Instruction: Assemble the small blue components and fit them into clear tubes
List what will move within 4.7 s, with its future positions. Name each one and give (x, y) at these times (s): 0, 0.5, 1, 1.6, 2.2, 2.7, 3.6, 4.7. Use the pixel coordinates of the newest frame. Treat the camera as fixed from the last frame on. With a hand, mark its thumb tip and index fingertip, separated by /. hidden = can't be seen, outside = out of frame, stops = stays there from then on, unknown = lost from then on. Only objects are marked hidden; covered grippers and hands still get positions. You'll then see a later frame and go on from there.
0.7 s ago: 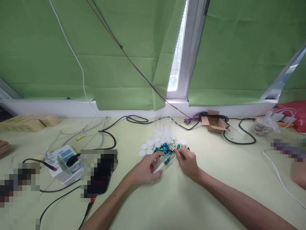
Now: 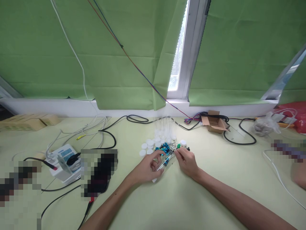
clear plastic tube: (163, 167) (163, 167) (163, 166) (163, 163) (163, 160) stops
left hand: (162, 170)/(166, 157) (164, 168)/(166, 156) (164, 168)/(165, 156) (164, 163)/(165, 155) (163, 159)/(164, 154) stops

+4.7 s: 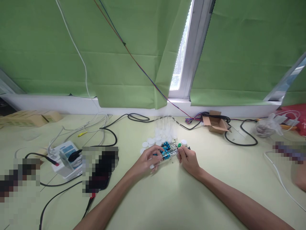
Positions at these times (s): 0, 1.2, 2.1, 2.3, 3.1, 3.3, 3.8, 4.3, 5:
clear plastic tube: (164, 158) (161, 153) (160, 152) (160, 152) (159, 154) (159, 154) (160, 155) (160, 150) (163, 154)
left hand: (163, 156)/(164, 152) (158, 149)/(159, 151) (157, 149)/(157, 150) (156, 148)/(157, 150) (157, 150)/(158, 152) (158, 151)/(160, 153) (159, 152)/(160, 154) (156, 148)/(157, 149) (161, 155)/(162, 152)
right hand: (180, 148)/(179, 157) (177, 152)/(178, 159) (177, 153)/(173, 156) (177, 153)/(173, 156) (176, 155)/(171, 158) (176, 155)/(171, 156) (175, 155)/(173, 160) (181, 147)/(177, 151) (181, 147)/(181, 154)

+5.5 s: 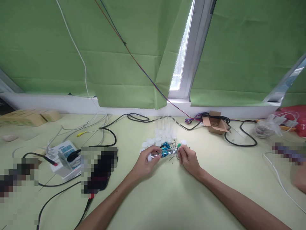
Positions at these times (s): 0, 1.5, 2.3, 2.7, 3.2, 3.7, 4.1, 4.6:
clear plastic tube: (162, 155) (160, 158) (160, 159) (161, 160) (162, 160) (164, 150) (158, 146) (159, 152)
small blue component: hidden (157, 156) (157, 159) (157, 159) (159, 160) (158, 152) (155, 149) (159, 156)
left hand: (161, 155)/(163, 152) (159, 159)/(162, 155) (161, 162)/(163, 157) (161, 163)/(164, 158) (163, 164)/(166, 157) (162, 156)/(162, 149) (159, 151)/(158, 146) (166, 161)/(161, 154)
right hand: (180, 148)/(181, 156) (175, 157)/(175, 163) (173, 158)/(175, 164) (172, 159)/(177, 164) (173, 156)/(177, 161) (180, 150)/(177, 149) (177, 152)/(175, 153) (176, 153)/(173, 153)

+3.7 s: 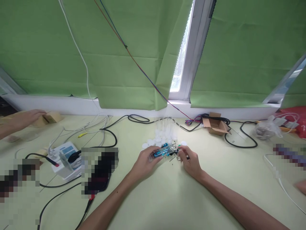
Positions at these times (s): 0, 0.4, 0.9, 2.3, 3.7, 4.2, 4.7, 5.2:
clear plastic tube: (164, 151) (159, 147) (159, 153) (160, 156) (160, 159) (162, 162) stops
small blue component: (158, 153) (155, 150) (160, 157) (160, 159) (155, 161) (155, 164) stops
left hand: (162, 157)/(162, 150) (159, 152)/(158, 147) (166, 162)/(162, 155) (165, 162)/(164, 153) (162, 163)/(166, 154) (163, 167)/(168, 161) (162, 167)/(165, 167) (163, 167)/(167, 164)
right hand: (180, 151)/(177, 151) (177, 153)/(175, 155) (177, 155)/(174, 154) (172, 157)/(172, 160) (179, 155)/(174, 156) (175, 158)/(171, 158) (174, 159)/(173, 162) (177, 158)/(172, 158)

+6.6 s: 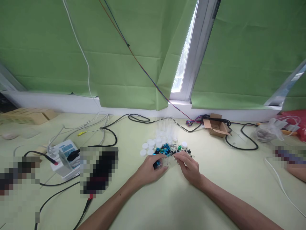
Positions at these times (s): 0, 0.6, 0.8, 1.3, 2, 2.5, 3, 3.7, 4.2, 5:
clear plastic tube: (162, 161) (155, 153) (156, 152) (155, 152) (154, 153) (158, 158) (161, 160) (161, 161) stops
white tube cap: (185, 144) (185, 145) (185, 145) (185, 145) (186, 143) (175, 151) (172, 155) (170, 158) (171, 159) (171, 160)
small blue component: (157, 164) (154, 156) (155, 156) (154, 156) (152, 158) (154, 160) hidden hidden hidden hidden
left hand: (166, 166)/(169, 161) (162, 154)/(161, 152) (162, 154)/(161, 149) (162, 153)/(161, 148) (161, 152)/(160, 149) (165, 157)/(165, 152) (166, 163)/(167, 159) (167, 164)/(167, 162) (167, 166)/(169, 161) (167, 168)/(169, 161)
right hand: (179, 159)/(174, 158) (184, 146)/(182, 142) (184, 147)/(181, 142) (184, 147)/(182, 143) (184, 145)/(184, 141) (178, 155)/(174, 148) (175, 158)/(170, 152) (173, 161)/(169, 154) (173, 162)/(169, 156) (172, 163)/(169, 158)

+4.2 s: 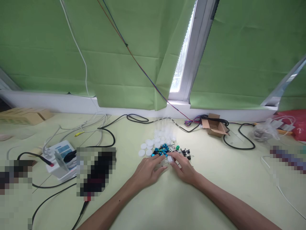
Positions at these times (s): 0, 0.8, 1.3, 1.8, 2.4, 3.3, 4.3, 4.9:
clear plastic tube: (160, 163) (160, 164) (160, 164) (160, 165) (161, 164) (165, 158) (166, 162) (166, 163)
white tube cap: (170, 159) (170, 160) (169, 159) (169, 158) (169, 159) (180, 156) stops
left hand: (166, 166)/(167, 161) (165, 168)/(167, 161) (165, 167)/(167, 160) (165, 167)/(167, 160) (165, 167)/(168, 158) (165, 163)/(164, 155) (168, 166)/(167, 159) (168, 166)/(167, 161)
right hand: (172, 162)/(167, 156) (170, 163)/(168, 158) (170, 160)/(168, 161) (169, 159)/(169, 161) (169, 157)/(170, 162) (178, 153)/(175, 157) (174, 152)/(177, 160) (175, 153)/(178, 160)

